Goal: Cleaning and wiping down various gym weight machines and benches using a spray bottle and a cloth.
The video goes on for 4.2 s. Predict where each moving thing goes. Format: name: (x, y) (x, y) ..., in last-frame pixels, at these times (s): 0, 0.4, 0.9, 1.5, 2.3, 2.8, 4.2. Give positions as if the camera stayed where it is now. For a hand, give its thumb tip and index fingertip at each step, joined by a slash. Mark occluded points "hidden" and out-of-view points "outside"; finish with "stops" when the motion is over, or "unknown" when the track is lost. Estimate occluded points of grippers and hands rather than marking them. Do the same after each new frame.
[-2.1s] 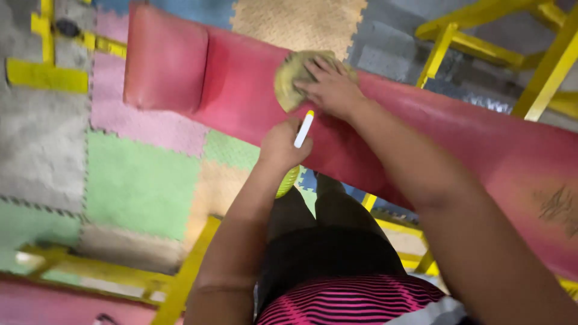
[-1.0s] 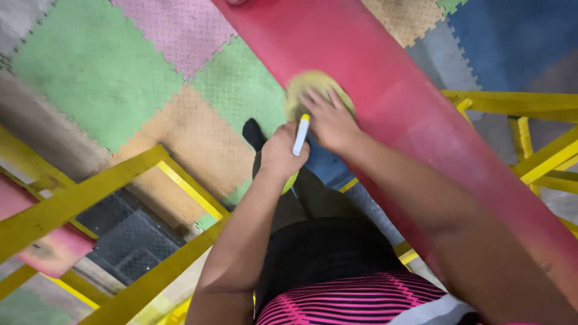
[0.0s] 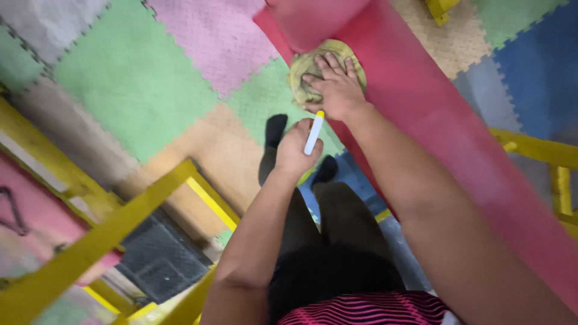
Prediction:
yellow spray bottle with white nozzle: (310, 150) (312, 118) (305, 106) (305, 107) (341, 110) (339, 101) (278, 38)
yellow-green cleaning cloth: (326, 74) (379, 124) (379, 56) (394, 30) (427, 91) (469, 124) (380, 39)
left hand: (319, 140)/(315, 126) (323, 114)/(320, 101) (319, 97)/(314, 87) (323, 98)/(323, 87) (362, 101)/(361, 87) (365, 91)/(361, 79) (304, 48)/(308, 39)
right hand: (311, 108)/(307, 80) (355, 147)/(359, 125) (344, 66)/(365, 41) (372, 36)/(394, 16) (392, 93)/(416, 71) (452, 120)/(457, 125) (345, 44)/(368, 23)

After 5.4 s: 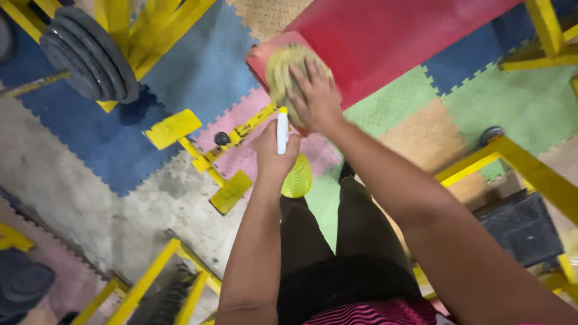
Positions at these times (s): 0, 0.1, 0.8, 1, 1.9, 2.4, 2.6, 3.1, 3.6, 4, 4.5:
yellow spray bottle with white nozzle: (291, 155) (283, 150) (260, 149) (265, 150) (280, 171) (281, 174) (276, 174) (283, 182) (284, 182) (259, 184) (223, 121)
yellow-green cleaning cloth: (296, 78) (279, 65) (277, 72) (271, 48) (370, 67) (298, 135) (281, 118) (284, 120) (298, 129) (257, 146) (249, 54)
left hand: (295, 135)/(288, 127) (288, 132)/(280, 122) (266, 129)/(261, 119) (271, 133)/(267, 122) (291, 156)/(288, 148) (288, 161)/(285, 151) (282, 162)/(279, 152) (287, 168)/(284, 159) (287, 168)/(282, 158) (259, 166)/(254, 158) (226, 105)/(218, 90)
right hand: (291, 99)/(293, 67) (276, 71)/(280, 42) (262, 100)/(260, 69) (272, 43)/(279, 29) (372, 75)/(376, 62) (305, 142)/(304, 133) (288, 130)/(280, 119) (294, 130)/(284, 118) (302, 147)/(291, 136) (268, 153)/(256, 138) (253, 45)/(246, 47)

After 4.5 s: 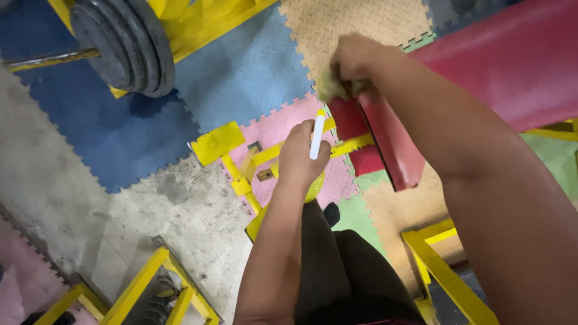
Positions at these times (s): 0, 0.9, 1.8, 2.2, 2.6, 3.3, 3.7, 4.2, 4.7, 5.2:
yellow spray bottle with white nozzle: (314, 160) (345, 96) (481, 44) (520, 77) (512, 87) (424, 141) (432, 167) (476, 194) (472, 187) (500, 165)
yellow-green cleaning cloth: (334, 83) (422, 56) (467, 85) (487, 98) outside (442, 124) (424, 60) outside (447, 126) outside
left hand: (323, 143)/(315, 123) (352, 95)/(352, 75) (509, 54)/(527, 29) (544, 64)/(544, 48) (536, 70)/(527, 58) (439, 113)/(436, 99) (446, 139)/(438, 127) (491, 172)/(481, 158) (483, 168)/(474, 154) (509, 148)/(500, 140)
right hand: (343, 76)/(332, 74) (440, 51)/(435, 44) unknown

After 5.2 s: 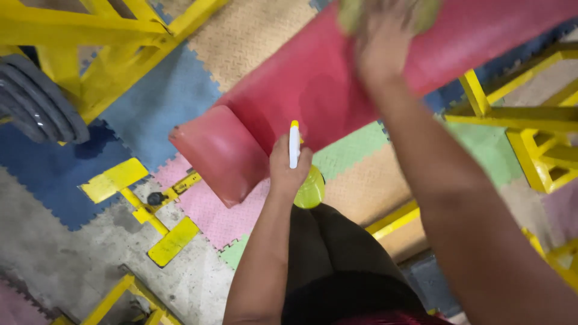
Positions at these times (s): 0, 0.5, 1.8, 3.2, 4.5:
yellow spray bottle with white nozzle: (303, 168) (277, 186) (273, 191) (334, 141) (433, 27)
yellow-green cleaning cloth: (387, 14) (295, 142) (280, 107) (382, 38) (441, 20)
left hand: (306, 152)/(299, 146) (276, 164)/(268, 155) (269, 172)/(262, 162) (346, 120)/(340, 109) (469, 3)/outside
right hand: (362, 34)/(370, 7) (300, 159)/(284, 149) (283, 137)/(273, 117) (374, 62)/(364, 37) (407, 58)/(417, 24)

